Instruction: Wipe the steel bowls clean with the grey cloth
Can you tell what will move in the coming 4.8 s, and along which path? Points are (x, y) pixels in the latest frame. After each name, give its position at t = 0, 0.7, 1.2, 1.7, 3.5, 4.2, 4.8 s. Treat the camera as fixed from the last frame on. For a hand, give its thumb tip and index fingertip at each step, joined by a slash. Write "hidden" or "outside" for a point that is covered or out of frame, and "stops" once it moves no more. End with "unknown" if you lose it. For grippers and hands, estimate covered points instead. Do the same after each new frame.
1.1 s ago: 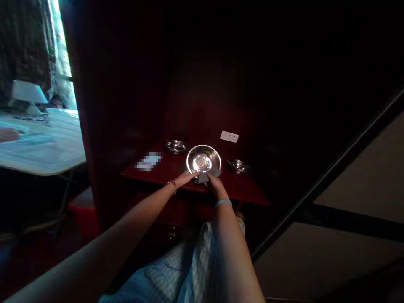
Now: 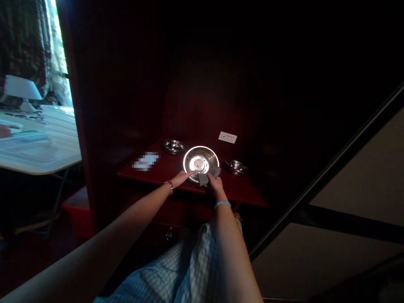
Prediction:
grey cloth: (206, 177) (206, 178) (213, 175) (212, 175) (210, 177) (217, 171) (214, 166)
left hand: (198, 170)/(198, 168) (200, 174)/(200, 168) (197, 171)/(200, 169) (199, 172)/(195, 161) (194, 171)/(195, 164) stops

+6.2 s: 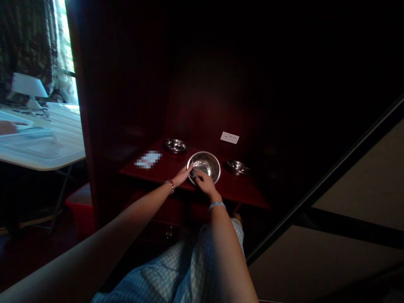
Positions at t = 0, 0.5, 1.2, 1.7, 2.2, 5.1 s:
grey cloth: (199, 173) (199, 176) (213, 167) (207, 170) (207, 178) (216, 169)
left hand: (194, 162)/(196, 163) (193, 162)/(196, 163) (193, 162)/(196, 163) (194, 162)/(198, 165) (194, 162)/(197, 164) (186, 159)/(191, 159)
right hand: (196, 177)/(191, 172) (199, 176)/(198, 176) (210, 173)/(207, 170) (206, 171)/(203, 167) (204, 176)/(206, 175) (223, 165)/(215, 159)

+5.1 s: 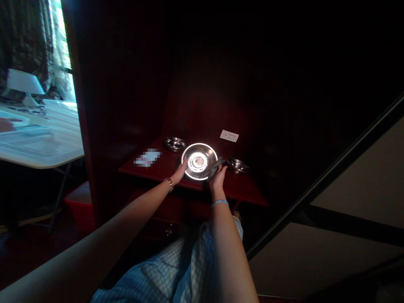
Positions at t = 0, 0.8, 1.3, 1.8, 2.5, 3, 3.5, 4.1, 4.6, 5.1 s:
large steel bowl: (199, 162) (201, 161) (201, 159) (198, 162) (194, 166) (193, 167) stops
grey cloth: (215, 167) (213, 168) (214, 160) (199, 165) (198, 165) (194, 170) (197, 170) (199, 166) stops
right hand: (222, 163)/(214, 157) (209, 169)/(208, 168) (212, 170)/(213, 155) (210, 174)/(202, 154) (206, 170)/(198, 155) (199, 171)/(190, 160) (206, 180)/(203, 159) (198, 173)/(207, 161) (196, 170)/(208, 161) (200, 169)/(206, 165)

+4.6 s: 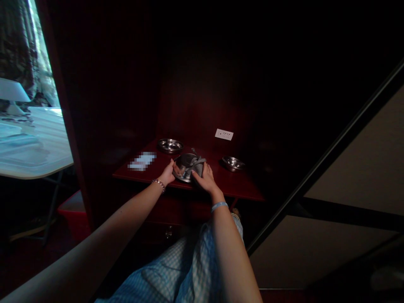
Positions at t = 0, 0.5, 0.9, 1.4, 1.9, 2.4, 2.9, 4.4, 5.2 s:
left hand: (173, 158)/(181, 158) (175, 158)/(182, 160) (177, 158)/(183, 161) (182, 160)/(183, 168) (183, 160)/(185, 167) (183, 161)/(184, 167) (183, 160)/(185, 164) (187, 165)/(188, 164) (184, 159)/(184, 168)
right hand: (192, 170)/(204, 161) (196, 169)/(202, 165) (198, 168)/(206, 166) (203, 167)/(209, 165) (201, 167)/(206, 164) (201, 165)/(208, 163) (198, 164)/(203, 160) (185, 173)/(184, 163) (203, 166)/(208, 163)

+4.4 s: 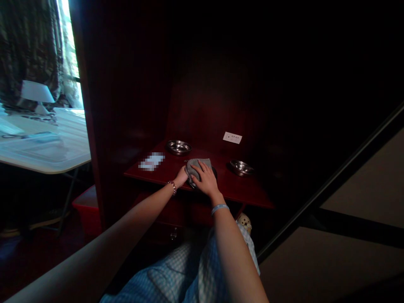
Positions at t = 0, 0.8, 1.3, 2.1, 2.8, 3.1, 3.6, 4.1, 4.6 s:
grey cloth: (199, 168) (211, 169) (212, 169) (201, 169) (201, 169) (202, 169) (208, 169) (211, 168) (203, 169)
right hand: (193, 176)/(192, 165) (211, 170)/(215, 167) (213, 170)/(214, 165) (196, 173)/(195, 164) (195, 173)/(197, 164) (196, 173)/(198, 163) (204, 169)/(207, 164) (212, 171)/(216, 168) (198, 174)/(200, 164)

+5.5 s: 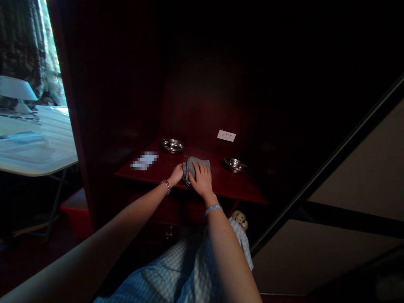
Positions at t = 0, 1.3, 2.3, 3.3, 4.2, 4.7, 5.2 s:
right hand: (190, 173)/(193, 162) (188, 176)/(192, 162) (202, 168)/(205, 164) (210, 165)/(209, 164) (189, 174)/(191, 162) (200, 165)/(200, 164) (190, 174)/(190, 164)

